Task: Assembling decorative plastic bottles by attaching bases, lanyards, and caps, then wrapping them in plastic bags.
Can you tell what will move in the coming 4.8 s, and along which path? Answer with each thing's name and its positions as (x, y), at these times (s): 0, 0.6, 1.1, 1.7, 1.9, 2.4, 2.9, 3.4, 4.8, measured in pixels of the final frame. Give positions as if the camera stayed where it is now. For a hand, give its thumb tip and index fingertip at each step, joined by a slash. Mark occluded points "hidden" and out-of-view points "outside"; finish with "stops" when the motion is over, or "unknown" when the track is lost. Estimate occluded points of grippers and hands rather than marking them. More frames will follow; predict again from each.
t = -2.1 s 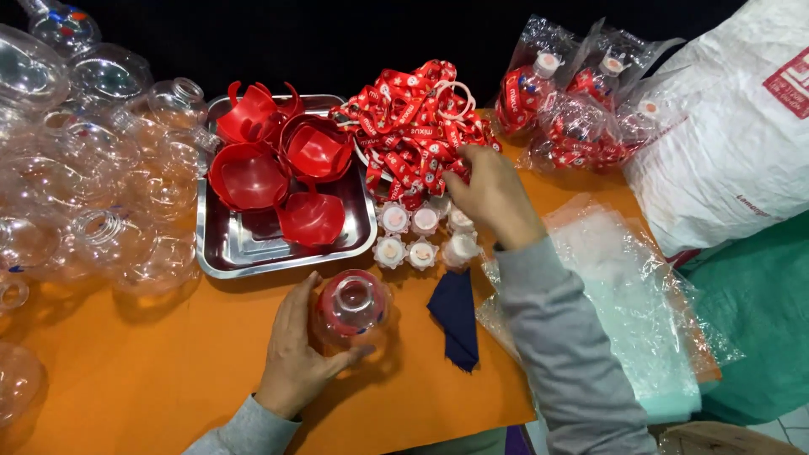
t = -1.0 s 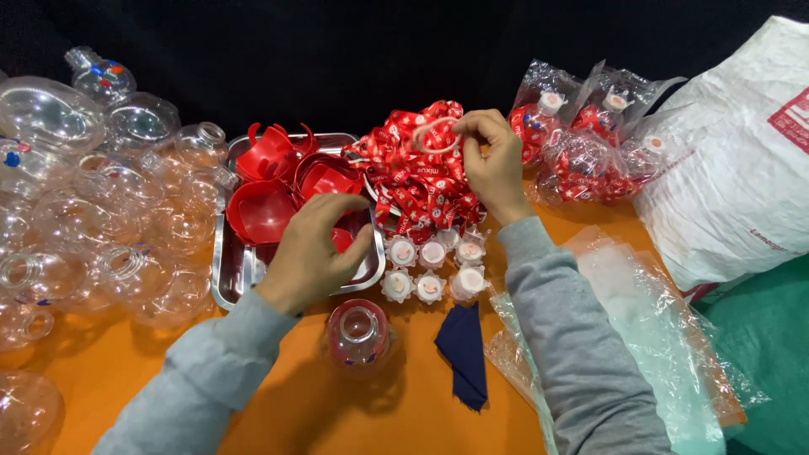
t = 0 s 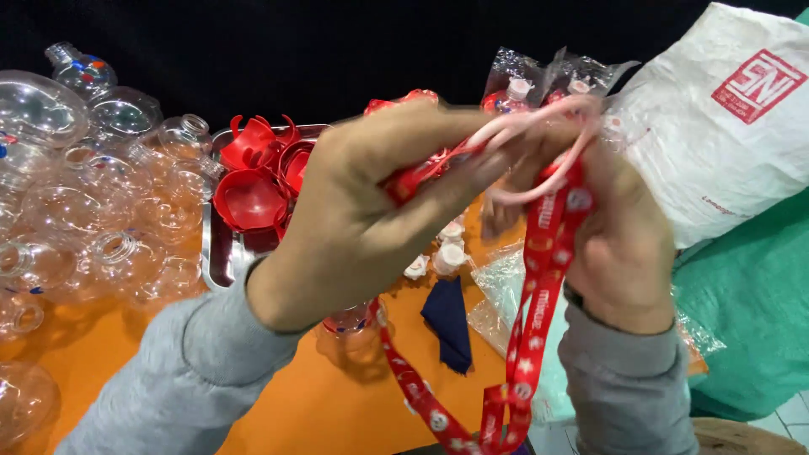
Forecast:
red printed lanyard with pink ring: (537, 253) (418, 341) (365, 383) (376, 393) (368, 376) (356, 369) (336, 363) (333, 367) (331, 371)
left hand: (498, 160)/(527, 121) (269, 340)/(294, 330) (277, 389)/(276, 388) (395, 450)/(390, 365) (341, 398)/(339, 348) (257, 360)/(253, 335) (235, 351)/(249, 335) (305, 359)/(317, 330) (211, 300)/(223, 276)
right hand: (602, 141)/(495, 154) (568, 292)/(575, 268) (450, 330)/(451, 335) (415, 383)/(416, 364) (414, 363)/(409, 326) (467, 354)/(488, 358) (459, 361)/(464, 352) (389, 377)/(385, 316) (468, 399)/(467, 430)

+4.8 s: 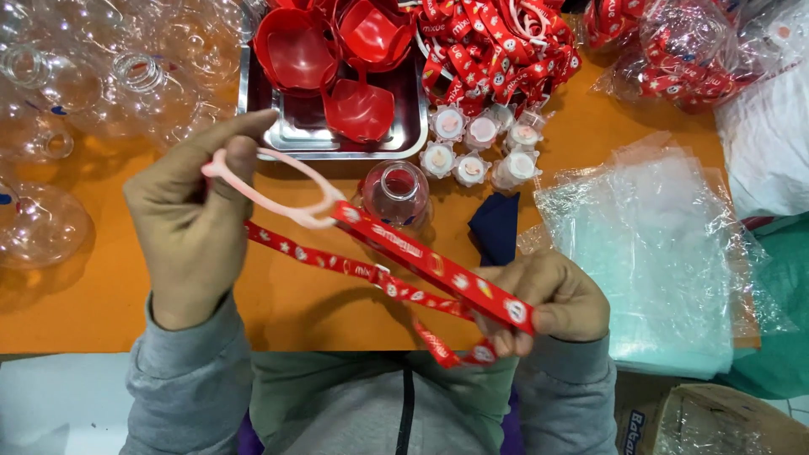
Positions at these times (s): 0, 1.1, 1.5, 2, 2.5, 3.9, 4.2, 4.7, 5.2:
red printed lanyard with pink ring: (386, 257) (389, 266) (403, 260) (424, 259) (405, 264) (401, 274) (429, 261) (442, 259) (433, 267)
left hand: (245, 142)/(262, 118) (342, 274)/(324, 234) (430, 318)/(432, 281) (424, 309)/(419, 331) (277, 284)/(298, 320) (285, 272)/(280, 271) (315, 280)/(312, 267) (330, 270)/(336, 267) (333, 290)/(331, 268)
right hand: (535, 323)/(522, 353) (507, 270)/(489, 266) (528, 265)/(507, 247) (540, 245)/(523, 229) (539, 243)/(527, 225) (509, 297)/(519, 292) (558, 262)/(566, 259) (566, 248)/(567, 244) (544, 261)/(542, 252)

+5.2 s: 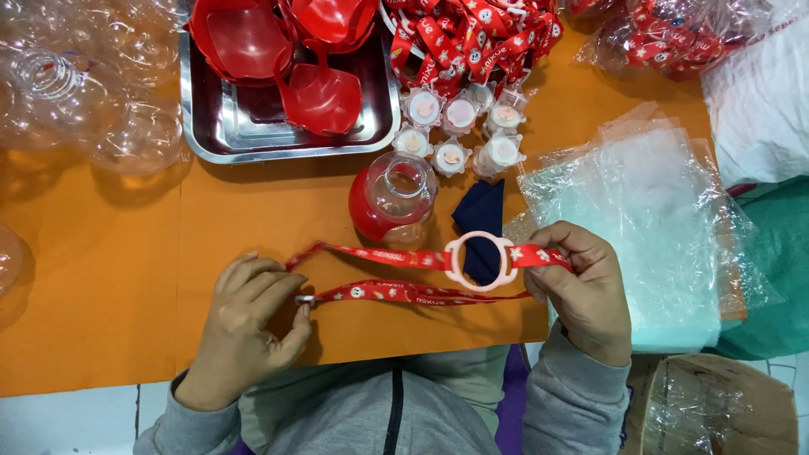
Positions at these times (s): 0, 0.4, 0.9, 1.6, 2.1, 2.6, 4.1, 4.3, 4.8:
clear round bottle with red base: (394, 197) (394, 197) (394, 197) (394, 197) (394, 197) (404, 203) (389, 239) (396, 215) (385, 204)
red printed lanyard with pink ring: (415, 274) (426, 286) (428, 285) (426, 283) (420, 268) (405, 269) (394, 285) (396, 283) (389, 278)
left hand: (307, 305)/(303, 281) (445, 323)/(418, 259) (388, 266)/(394, 276) (421, 245)/(439, 246) (402, 219)/(382, 229) (387, 200)/(382, 200) (376, 231)/(369, 224) (385, 225)/(384, 222) (364, 201)/(364, 205)
right hand: (532, 262)/(530, 250) (489, 279)/(485, 265) (476, 270)/(460, 276) (451, 284)/(434, 275) (440, 214)/(451, 222) (430, 189)/(431, 201) (402, 250)/(416, 274) (414, 253)/(428, 277) (401, 211)/(401, 229)

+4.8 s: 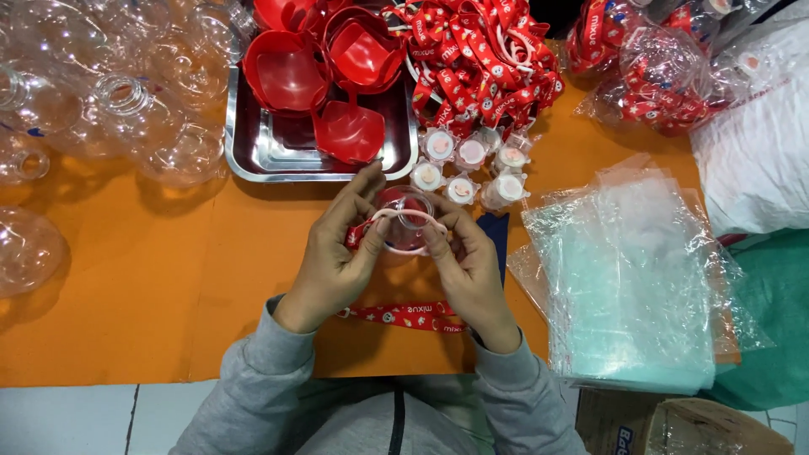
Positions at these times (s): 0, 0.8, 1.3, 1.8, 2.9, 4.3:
left hand: (387, 218)/(386, 222) (380, 212)/(377, 207) (381, 210)/(377, 212) (384, 208)/(380, 206) (360, 203)/(356, 214) (364, 231)/(354, 238)
right hand: (419, 229)/(416, 246) (420, 209)/(418, 220) (431, 202)/(427, 214) (431, 206)/(425, 216) (429, 204)/(424, 224) (433, 221)/(434, 233)

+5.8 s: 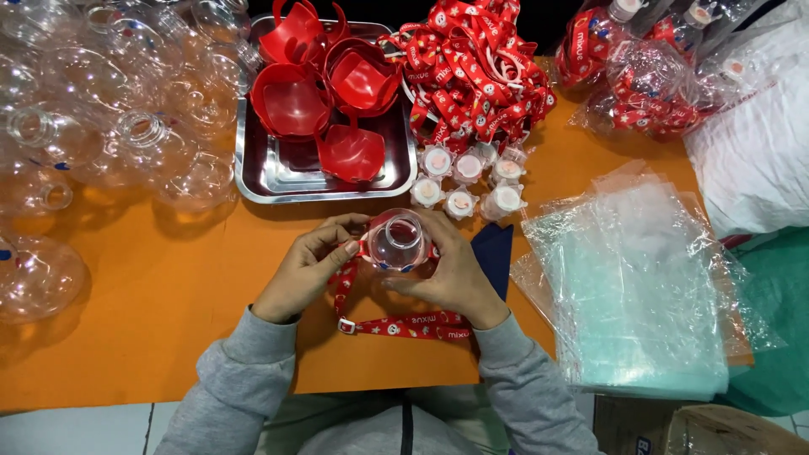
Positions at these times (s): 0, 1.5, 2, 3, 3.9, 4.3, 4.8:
clear round bottle with red base: (397, 244) (394, 252) (401, 254) (398, 260) (401, 269) stops
red printed lanyard with pink ring: (394, 310) (394, 310) (397, 312) (389, 285) (391, 292) stops
left hand: (359, 243)/(356, 259) (360, 242)/(356, 257) (363, 249)/(353, 266) (264, 234)/(269, 220) (274, 290)/(274, 251) (259, 285)/(265, 243) (265, 292)/(268, 257)
right hand: (379, 287)/(398, 216) (383, 302)/(401, 214) (389, 304)/(397, 227) (503, 272)/(491, 267) (523, 262)/(511, 247) (501, 272)/(499, 251) (502, 269)/(496, 257)

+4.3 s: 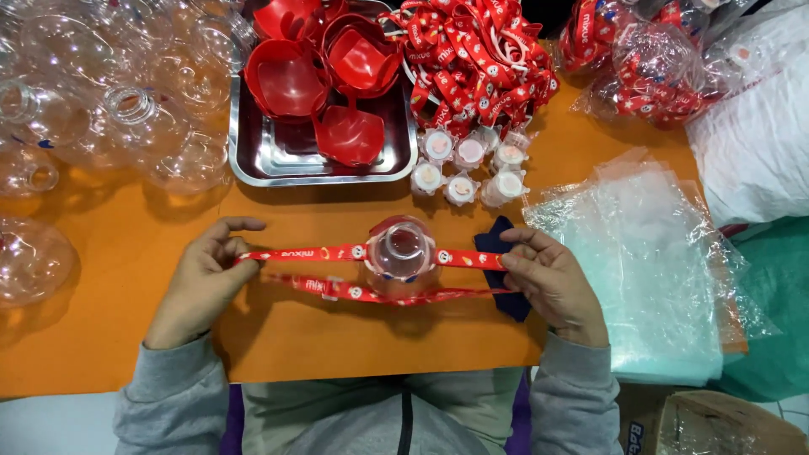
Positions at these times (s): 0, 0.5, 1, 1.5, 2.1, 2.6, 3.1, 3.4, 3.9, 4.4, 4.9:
red printed lanyard with pink ring: (387, 277) (385, 277) (402, 287) stops
white crown-shaped bottle cap: (508, 185) (508, 185) (508, 185) (506, 184) (508, 181) (511, 175) (424, 239) (414, 234) (413, 226) (406, 229) (407, 222)
left hand: (258, 268)/(263, 225) (264, 275)/(266, 240) (393, 297)/(359, 214) (420, 293)/(395, 222) (421, 289)/(399, 223) (420, 289)/(398, 222) (420, 287)/(396, 223) (422, 278)/(394, 217) (418, 275)/(389, 217) (419, 271)/(390, 214) (413, 274)/(387, 216)
right hand: (504, 256)/(502, 235) (504, 254)/(499, 242) (511, 217)/(540, 185) (488, 197)/(516, 164) (491, 191)/(519, 158) (497, 188)/(525, 159) (419, 260)/(409, 213) (410, 254)/(399, 215) (387, 273)/(417, 205) (406, 253)/(388, 220) (412, 244)/(389, 213)

